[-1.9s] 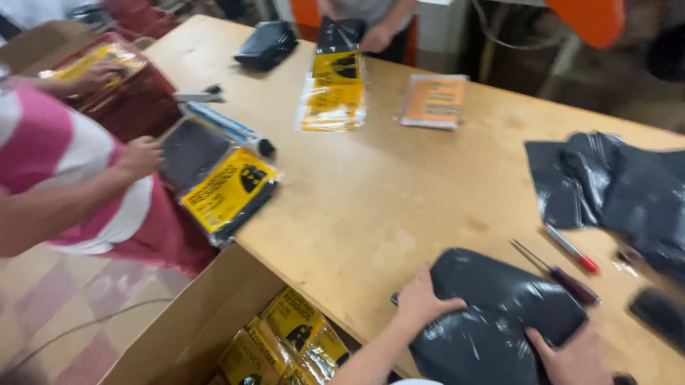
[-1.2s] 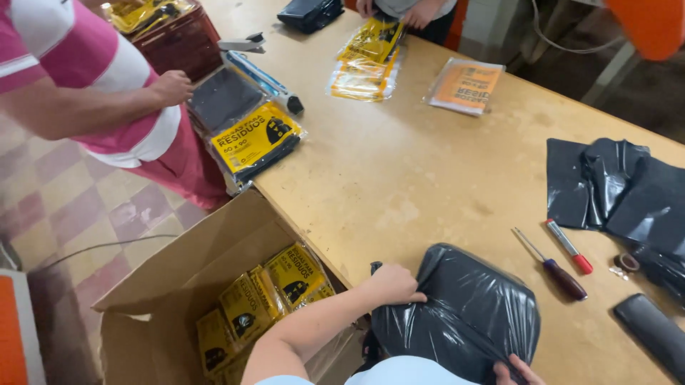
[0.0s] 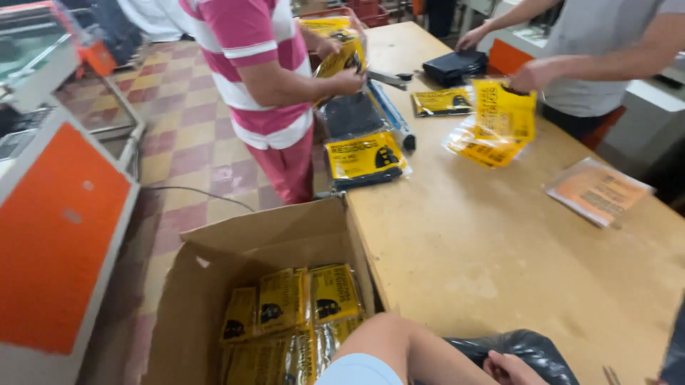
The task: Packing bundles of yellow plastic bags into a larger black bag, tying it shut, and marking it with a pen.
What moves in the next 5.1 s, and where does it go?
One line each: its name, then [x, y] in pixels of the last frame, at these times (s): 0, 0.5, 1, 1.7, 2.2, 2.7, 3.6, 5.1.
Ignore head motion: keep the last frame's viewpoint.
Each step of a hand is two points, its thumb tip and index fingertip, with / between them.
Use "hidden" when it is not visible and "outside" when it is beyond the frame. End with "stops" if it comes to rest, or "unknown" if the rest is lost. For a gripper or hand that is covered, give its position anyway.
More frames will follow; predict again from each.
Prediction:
filled black plastic bag: [508, 361] [517, 368] [501, 373] [511, 370] [498, 380] [499, 381] [525, 378] [537, 361]
right hand: [486, 348]/[490, 375] [505, 355]/[500, 374] outside outside [515, 379]/[517, 372] [517, 374]/[516, 382] outside outside

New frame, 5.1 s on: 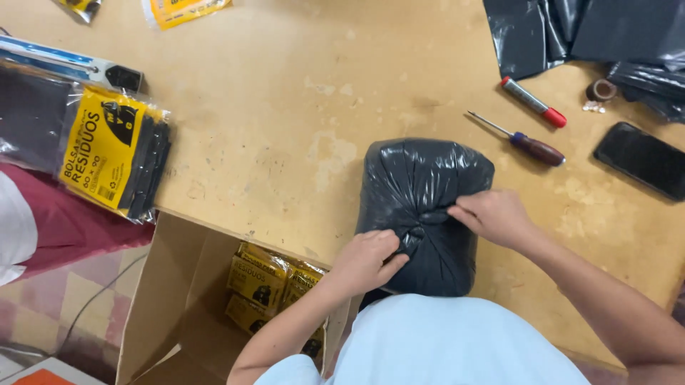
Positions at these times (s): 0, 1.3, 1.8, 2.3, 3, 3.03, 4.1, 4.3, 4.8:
filled black plastic bag: [423, 217] [422, 225] [426, 231] [425, 224] [420, 228] [420, 228] [420, 228] [416, 231] [417, 218]
gray and red marker pen: [533, 102] [533, 102] [533, 102] [533, 102] [529, 91] [535, 93] outside [411, 356] [402, 332]
red marker cap: [554, 118] [554, 118] [554, 118] [554, 118] hidden hidden [417, 260] [432, 223] [430, 218]
left hand: [407, 255]/[387, 259] [412, 242]/[407, 231] [413, 217]/[406, 219] [388, 184]/[386, 188] [358, 294]/[351, 275] [361, 301]/[356, 283] [416, 325]/[420, 297] [433, 281]/[440, 254] [430, 267]/[433, 240]
right hand: [450, 209]/[474, 217] [415, 237]/[421, 234] [417, 236]/[426, 242] [433, 261]/[447, 266] [546, 94]/[547, 83] [547, 99]/[549, 87] [434, 374]/[445, 355] [400, 332]/[407, 327] [393, 307]/[399, 303]

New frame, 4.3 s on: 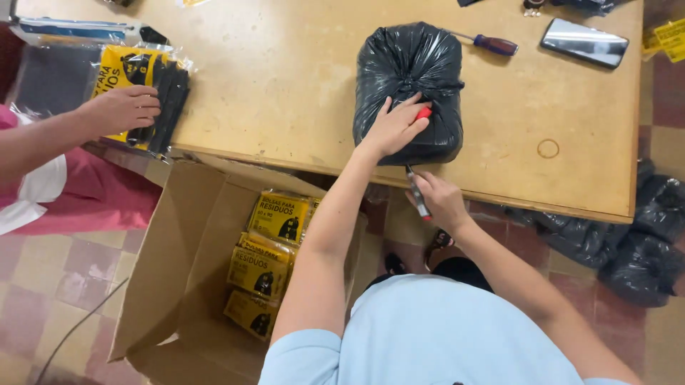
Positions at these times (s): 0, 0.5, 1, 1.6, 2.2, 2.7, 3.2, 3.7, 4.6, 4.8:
filled black plastic bag: [409, 92] [409, 91] [409, 91] [410, 91] [410, 95] [410, 95] [410, 95] [411, 95] [492, 179] [574, 243]
gray and red marker pen: [418, 196] [409, 183] [401, 189] [486, 153] [479, 92] [473, 64] [480, 7] [485, 19] stops
red marker cap: [423, 113] [420, 107] [420, 108] [424, 122] [427, 127] [442, 114] [473, 69] [503, 27] stops
left hand: [429, 120]/[432, 107] [424, 110]/[425, 104] [425, 108]/[424, 104] [431, 128]/[431, 114] [438, 121]/[433, 125] [451, 104]/[435, 103] [388, 80]/[401, 52] [368, 91]/[373, 94] [466, 166]/[486, 162] [560, 234]/[581, 245]
right hand: [407, 191]/[412, 175] [398, 177]/[402, 164] [393, 182]/[394, 170] [463, 154]/[462, 143] [455, 109]/[453, 100] [454, 78]/[445, 86] [482, 18]/[497, 26] [419, 107]/[424, 91] [520, 176]/[517, 199] [586, 264]/[594, 268]

